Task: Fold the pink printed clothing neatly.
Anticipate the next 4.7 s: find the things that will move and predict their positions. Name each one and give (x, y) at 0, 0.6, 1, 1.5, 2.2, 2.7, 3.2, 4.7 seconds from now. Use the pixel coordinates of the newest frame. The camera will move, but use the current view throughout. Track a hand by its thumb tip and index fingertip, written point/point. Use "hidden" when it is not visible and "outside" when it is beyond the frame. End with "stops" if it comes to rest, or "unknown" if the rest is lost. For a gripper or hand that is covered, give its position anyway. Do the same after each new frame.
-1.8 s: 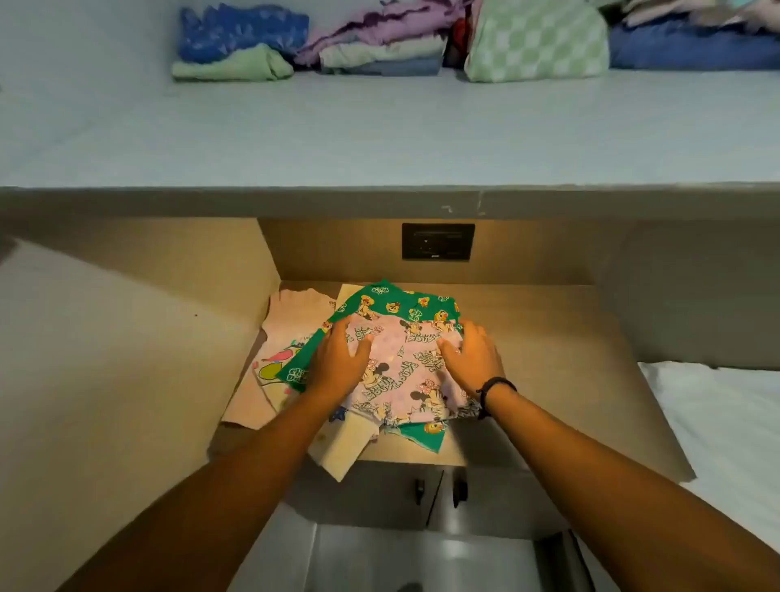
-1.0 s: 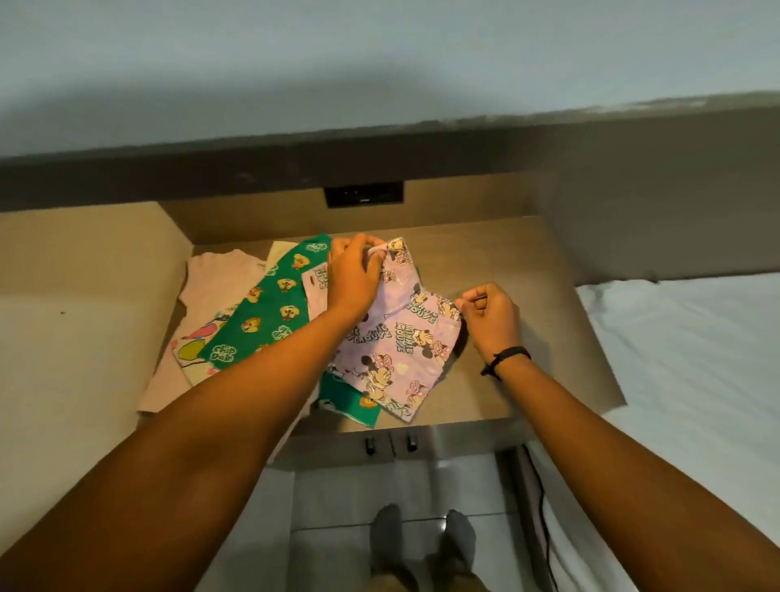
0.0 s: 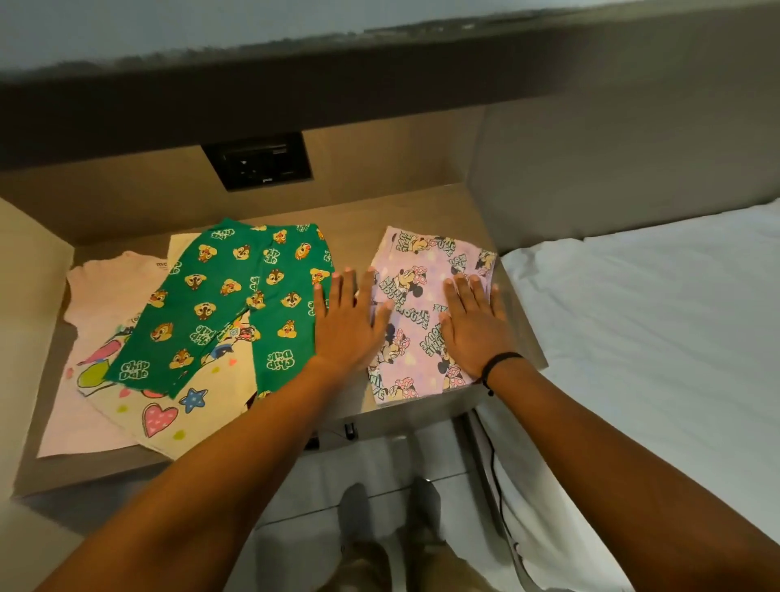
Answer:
pink Minnie Mouse print shorts: (427, 314) (409, 306) (418, 315) (416, 332) (421, 300) (389, 323) (388, 331) (425, 333)
left hand: (387, 302)/(368, 271) (346, 301)/(322, 275) (402, 325)/(382, 286) (368, 388)/(367, 373) (403, 288)/(385, 261) (384, 314)/(370, 278) (395, 408)/(387, 353) (417, 330)/(399, 300)
right hand: (444, 312)/(452, 280) (415, 300)/(435, 267) (418, 318)/(433, 280) (460, 381)/(450, 369) (432, 285)/(414, 265) (408, 313)/(420, 280) (417, 405)/(415, 351) (434, 326)/(440, 292)

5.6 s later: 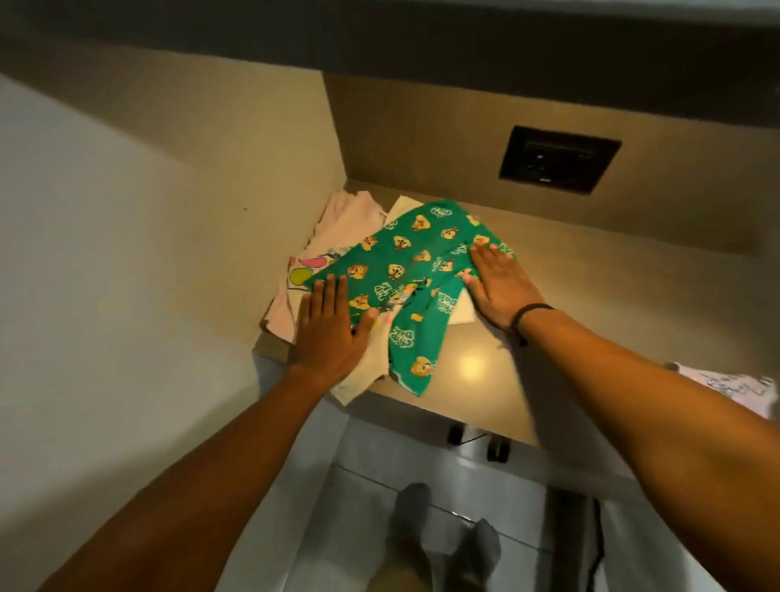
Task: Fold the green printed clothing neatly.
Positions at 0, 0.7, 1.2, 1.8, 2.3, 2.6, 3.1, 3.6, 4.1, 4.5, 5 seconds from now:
green chipmunk print pants: (412, 275) (517, 313) (549, 319) (532, 335) (539, 335) (541, 335) (546, 354) (561, 318) (546, 330) (536, 339) (537, 352)
white giraffe print T-shirt: (360, 348) (386, 299) (372, 273) (341, 279) (350, 279) stops
left hand: (370, 308)/(337, 279) (384, 301)/(350, 266) (384, 289)/(351, 254) (431, 279)/(411, 249) (522, 350)/(500, 294) (523, 354)/(509, 302) (435, 413)/(444, 396) (506, 255)/(510, 231) (529, 312)/(532, 271) (522, 330)/(515, 291) (493, 443)/(504, 401)
right hand: (464, 274)/(476, 250) (569, 343)/(590, 340) (508, 324)/(556, 299) (508, 340)/(554, 297) (558, 327)/(595, 303) (557, 343)/(590, 314) (569, 458)/(559, 435) (613, 306)/(615, 305) (543, 348)/(564, 320) (544, 336)/(561, 305) (553, 458)/(543, 421)

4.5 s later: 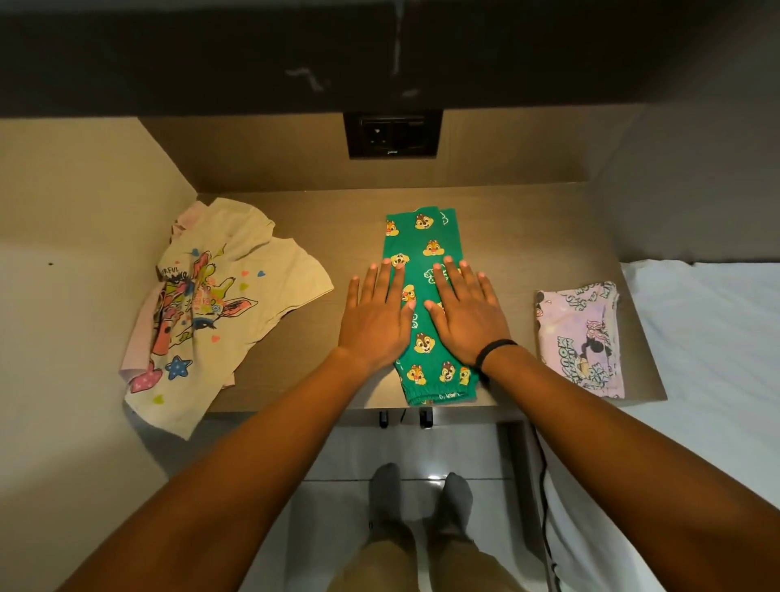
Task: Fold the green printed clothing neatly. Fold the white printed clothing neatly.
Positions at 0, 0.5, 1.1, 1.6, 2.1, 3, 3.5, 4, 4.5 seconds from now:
green chipmunk print pants: (427, 305) (428, 317) (436, 302) (445, 300) (580, 335) (606, 332) stops
white giraffe print T-shirt: (217, 305) (217, 305) (217, 305) (217, 305) (217, 305) (217, 305) (239, 306) (341, 324) (386, 304)
light pink T-shirt with flower motif: (140, 336) (140, 336) (140, 336) (140, 336) (140, 336) (140, 336) (140, 336) (222, 318) (245, 335)
left hand: (411, 302)/(396, 266) (408, 417)/(410, 374) (415, 265)/(402, 256) (435, 291)/(412, 293) (567, 333)/(548, 292) (423, 311)/(402, 278) (288, 342)/(268, 310) (291, 331)/(261, 301) (253, 344)/(216, 308)
right hand: (430, 301)/(440, 267) (462, 411)/(448, 380) (447, 263)/(455, 261) (459, 298)/(470, 291) (611, 329)/(616, 301) (471, 309)/(474, 272) (332, 323)/(338, 287) (372, 311)/(376, 276) (436, 285)/(452, 254)

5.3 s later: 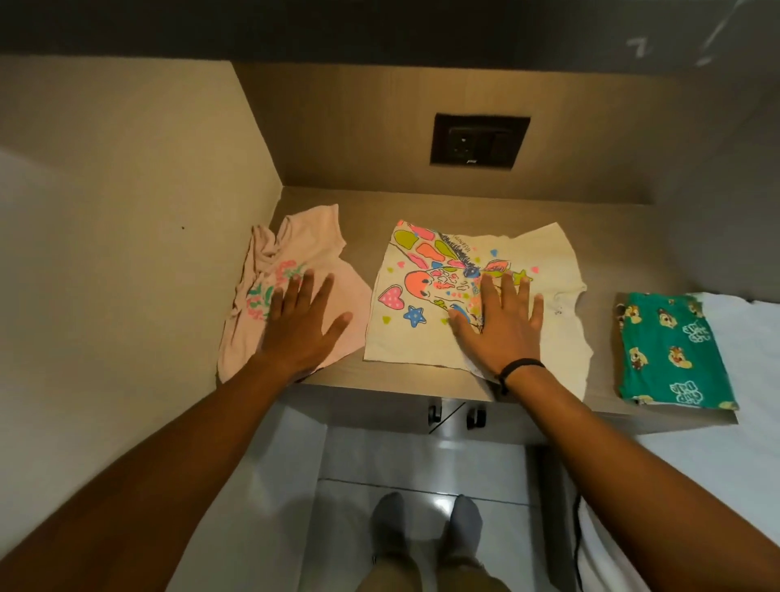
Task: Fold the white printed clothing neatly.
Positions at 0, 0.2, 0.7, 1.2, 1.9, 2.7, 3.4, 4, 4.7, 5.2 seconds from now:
white giraffe print T-shirt: (475, 299) (477, 302) (475, 303) (480, 297) (488, 299) (486, 325) (486, 327) (488, 328) (474, 315) (477, 313)
left hand: (344, 312)/(325, 273) (297, 296)/(284, 270) (463, 317)/(444, 278) (456, 377)/(435, 321) (395, 273)/(391, 272) (474, 324)/(461, 289) (419, 291)/(420, 288) (480, 313)/(457, 279) (466, 285)/(454, 251) (464, 330)/(461, 298)
right hand: (455, 311)/(488, 276) (459, 318)/(484, 278) (492, 307)/(515, 273) (504, 386)/(515, 327) (577, 262)/(582, 265) (516, 327)/(518, 292) (556, 304)/(558, 295) (511, 333)/(490, 306) (495, 298)/(499, 270) (495, 342)/(496, 301)

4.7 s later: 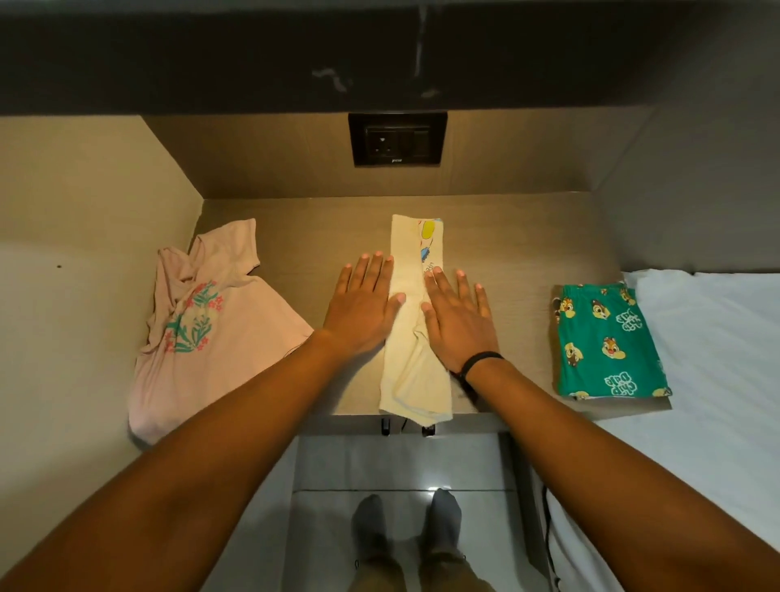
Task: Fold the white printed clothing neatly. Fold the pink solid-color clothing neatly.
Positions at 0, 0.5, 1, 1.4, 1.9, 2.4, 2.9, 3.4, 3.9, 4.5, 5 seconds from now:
white giraffe print T-shirt: (416, 320) (416, 321) (415, 325) (416, 305) (412, 311) (581, 334) (608, 334) (618, 330) stops
light pink T-shirt with flower motif: (207, 327) (207, 327) (207, 327) (207, 327) (207, 327) (207, 327) (207, 327) (207, 327) (208, 313) (349, 303) (373, 316)
left hand: (400, 292)/(387, 257) (397, 342)/(395, 307) (393, 393)/(390, 384) (388, 266)/(384, 275) (401, 293)/(380, 294) (561, 311)/(551, 293) (600, 316)/(592, 278) (491, 316)/(477, 288) (257, 338)/(229, 310) (359, 334)/(328, 301) (355, 321)/(335, 287)
right hand: (430, 304)/(433, 273) (428, 353)/(430, 308) (450, 388)/(453, 365) (426, 255)/(431, 254) (420, 299)/(435, 298) (617, 317)/(637, 294) (634, 311)/(657, 277) (537, 296)/(535, 265) (284, 346)/(270, 317) (383, 299)/(381, 272) (387, 317)/(402, 284)

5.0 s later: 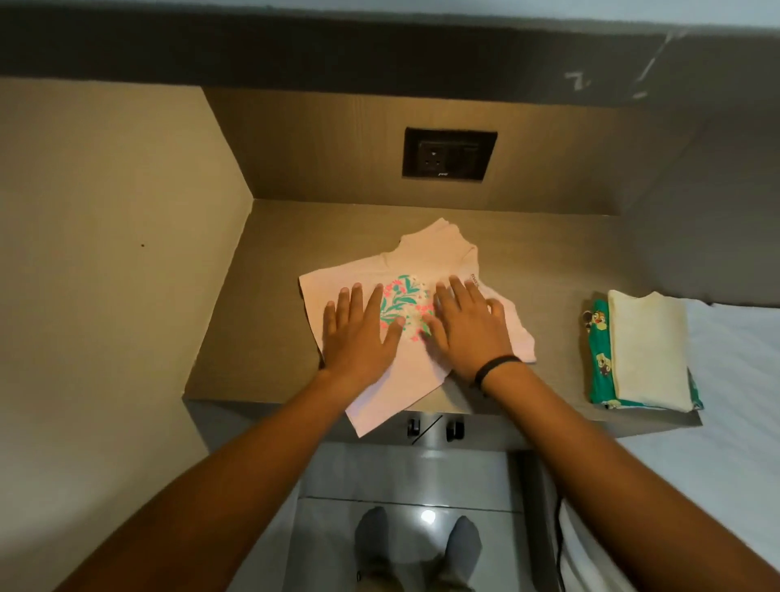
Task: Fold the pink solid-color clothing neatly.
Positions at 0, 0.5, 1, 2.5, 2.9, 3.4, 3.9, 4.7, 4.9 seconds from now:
light pink T-shirt with flower motif: (412, 317) (415, 313) (418, 305) (436, 335) (435, 340) (438, 352) (437, 343) (430, 328) (431, 324)
left hand: (398, 319)/(378, 287) (401, 315)/(386, 273) (388, 397)/(375, 336) (402, 319)/(395, 290) (384, 320)/(380, 307) (405, 337)/(383, 309) (418, 304)/(394, 275) (416, 309)/(406, 279) (421, 373)/(419, 338)
right hand: (430, 317)/(443, 289) (446, 308)/(459, 281) (461, 391)/(462, 342) (479, 322)/(479, 289) (486, 317)/(487, 305) (473, 316)/(464, 306) (465, 319)/(463, 288) (441, 310)/(446, 281) (456, 397)/(450, 345)

